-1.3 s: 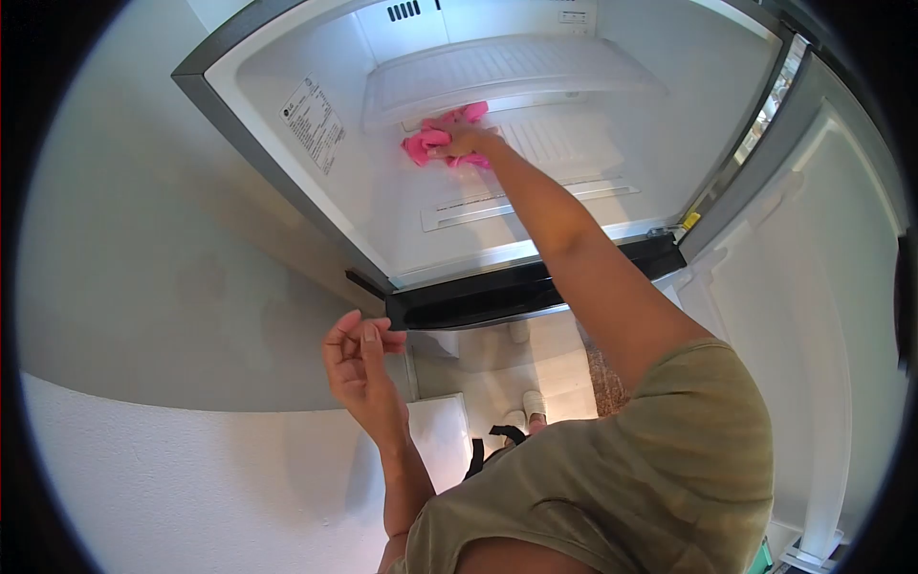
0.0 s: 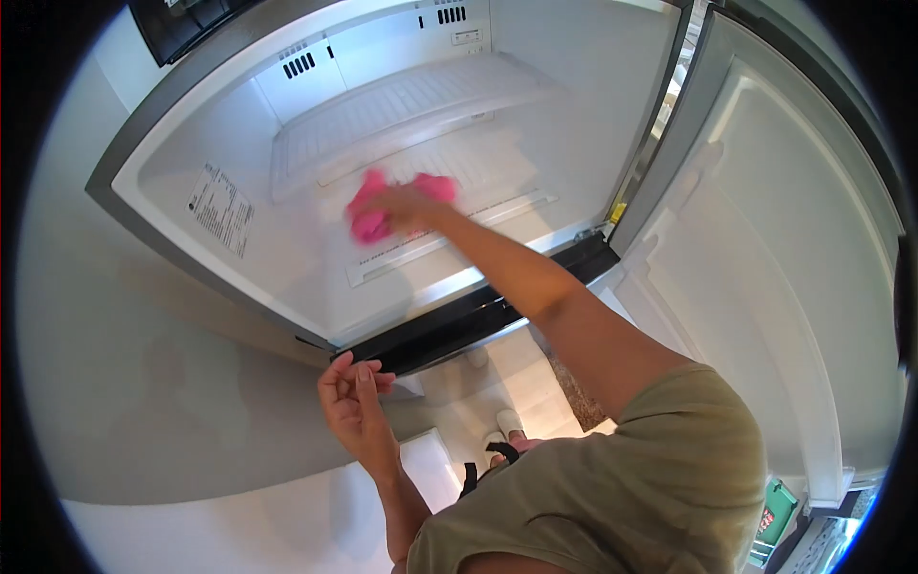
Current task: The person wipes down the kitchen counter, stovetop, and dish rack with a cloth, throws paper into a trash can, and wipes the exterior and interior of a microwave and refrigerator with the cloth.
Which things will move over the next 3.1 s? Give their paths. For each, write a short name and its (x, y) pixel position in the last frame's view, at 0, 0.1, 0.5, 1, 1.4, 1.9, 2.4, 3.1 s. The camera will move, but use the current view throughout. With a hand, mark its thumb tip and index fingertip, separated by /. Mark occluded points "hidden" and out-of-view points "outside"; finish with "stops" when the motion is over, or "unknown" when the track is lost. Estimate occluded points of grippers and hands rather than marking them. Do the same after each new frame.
pink cleaning cloth: (393, 205) (383, 201) (507, 146) (490, 264) (403, 193) (376, 322) (454, 268) (471, 206)
left hand: (361, 368)/(348, 353) (366, 360)/(353, 346) (337, 395)/(326, 383) (340, 409)/(332, 392) (334, 414)/(327, 400) (331, 413)/(320, 396) (332, 408)/(323, 392) (331, 423)/(321, 408)
right hand: (388, 225)/(356, 212) (385, 210)/(356, 204) (481, 140)/(485, 136) (489, 247)/(462, 229) (392, 203)/(380, 196) (380, 324)/(354, 320) (457, 285)/(434, 267) (441, 206)/(441, 193)

